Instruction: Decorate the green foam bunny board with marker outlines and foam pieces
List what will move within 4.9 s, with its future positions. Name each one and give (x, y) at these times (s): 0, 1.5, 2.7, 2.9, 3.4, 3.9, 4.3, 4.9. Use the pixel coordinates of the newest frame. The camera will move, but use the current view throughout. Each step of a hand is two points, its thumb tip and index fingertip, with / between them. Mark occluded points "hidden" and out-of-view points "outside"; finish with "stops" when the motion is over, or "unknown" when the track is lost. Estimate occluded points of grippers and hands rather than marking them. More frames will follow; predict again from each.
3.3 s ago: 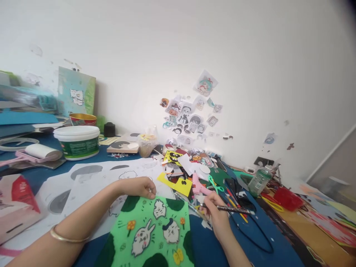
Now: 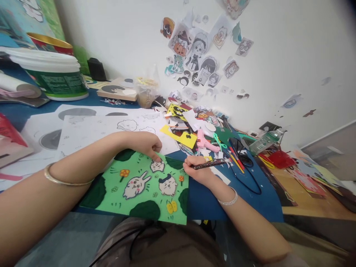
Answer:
green foam bunny board: (147, 185) (147, 185) (147, 185) (146, 185) (147, 184) (146, 185) (152, 168) (146, 176)
black marker pen: (208, 164) (208, 165) (209, 161) (209, 161) (210, 161) (215, 159) (228, 157) (214, 157)
left hand: (160, 162)/(151, 155) (160, 161)/(151, 154) (161, 162)/(152, 155) (161, 162)/(151, 155) (161, 162)/(151, 155) (161, 157)/(151, 153) (160, 138)/(150, 141) (160, 152)/(152, 149)
right hand: (185, 165)/(194, 168) (183, 166)/(193, 169) (184, 167)/(193, 170) (184, 166)/(194, 169) (185, 166)/(195, 168) (191, 156)/(197, 163) (208, 142)/(209, 151) (189, 154)/(196, 161)

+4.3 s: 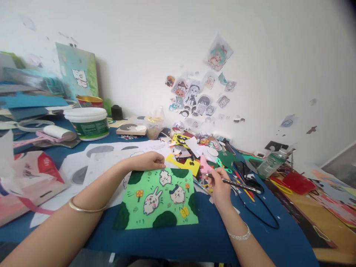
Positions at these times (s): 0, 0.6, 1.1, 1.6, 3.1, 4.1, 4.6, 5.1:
green foam bunny board: (160, 198) (155, 207) (176, 203) (182, 215) stops
black marker pen: (231, 183) (218, 184) (223, 185) (194, 186) stops
left hand: (167, 168)/(159, 170) (167, 181)/(160, 178) (176, 175)/(170, 176) (173, 186)/(172, 186) (169, 187)/(172, 187) stops
right hand: (211, 169)/(213, 178) (194, 181)/(201, 189) (199, 173)/(201, 178) (173, 191)/(182, 195) stops

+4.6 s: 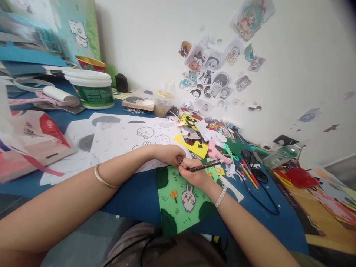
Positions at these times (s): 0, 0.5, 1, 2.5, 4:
green foam bunny board: (188, 194) (188, 195) (188, 194) (186, 177) (187, 178)
black marker pen: (202, 167) (202, 167) (201, 166) (231, 174) (204, 184)
left hand: (177, 166)/(180, 166) (177, 166)/(180, 165) (177, 165)/(180, 166) (180, 151)/(177, 152) (177, 155)/(175, 154)
right hand: (180, 168)/(190, 172) (180, 168)/(189, 173) (179, 169)/(188, 173) (200, 163)/(207, 168) (180, 185)/(190, 190)

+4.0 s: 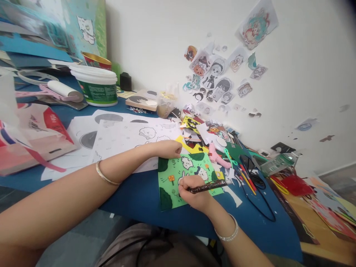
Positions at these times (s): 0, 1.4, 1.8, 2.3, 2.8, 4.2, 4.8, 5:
green foam bunny board: (187, 180) (187, 181) (187, 182) (188, 181) (188, 181) (182, 182) (175, 189) (175, 190)
black marker pen: (205, 187) (206, 188) (206, 188) (206, 188) (206, 188) (234, 182) (219, 178) (209, 176)
left hand: (179, 156)/(177, 156) (180, 158)/(177, 157) (180, 158)/(177, 156) (179, 158)/(177, 156) (180, 158)/(177, 156) (177, 157)/(175, 157) (176, 162)/(169, 160) (175, 165)/(169, 160)
right hand: (181, 187)/(191, 192) (182, 186)/(191, 190) (182, 186)/(192, 191) (181, 187)/(191, 192) (179, 188)/(190, 193) (209, 168)/(215, 179) (194, 174)/(204, 180) (188, 175)/(198, 179)

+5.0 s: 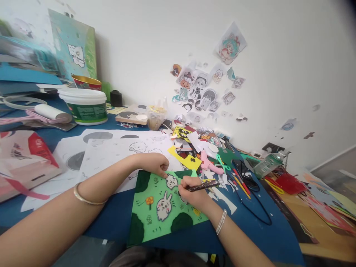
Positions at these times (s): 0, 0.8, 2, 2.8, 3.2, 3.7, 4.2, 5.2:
black marker pen: (200, 186) (201, 185) (202, 186) (202, 186) (203, 186) (221, 190) (212, 196) (212, 196)
right hand: (180, 186)/(190, 190) (180, 188)/(189, 192) (180, 188)/(190, 193) (180, 188)/(189, 192) (180, 188)/(189, 193) (192, 185)/(201, 193) (186, 196)/(196, 203) (187, 195)/(196, 201)

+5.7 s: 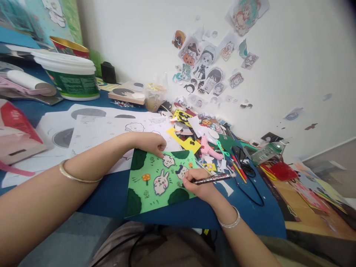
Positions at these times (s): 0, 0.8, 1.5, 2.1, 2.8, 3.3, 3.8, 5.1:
green foam bunny board: (164, 180) (164, 180) (156, 176) (155, 185) (156, 184) (160, 168) (175, 158) (177, 122)
black marker pen: (210, 179) (211, 178) (225, 178) (205, 153) (205, 155) (229, 159) (219, 158) (222, 154)
left hand: (163, 157)/(157, 153) (164, 157)/(158, 153) (158, 151)/(152, 146) (156, 158)/(152, 151) (156, 159)/(152, 152) (166, 143)/(158, 141) (168, 131)/(160, 133) (157, 106)/(153, 108)
right hand: (184, 179)/(194, 185) (185, 179)/(195, 185) (198, 176)/(207, 183) (189, 156)/(195, 159) (189, 158)/(195, 161) (212, 141)/(208, 144) (207, 141)/(207, 140) (219, 138)/(216, 137)

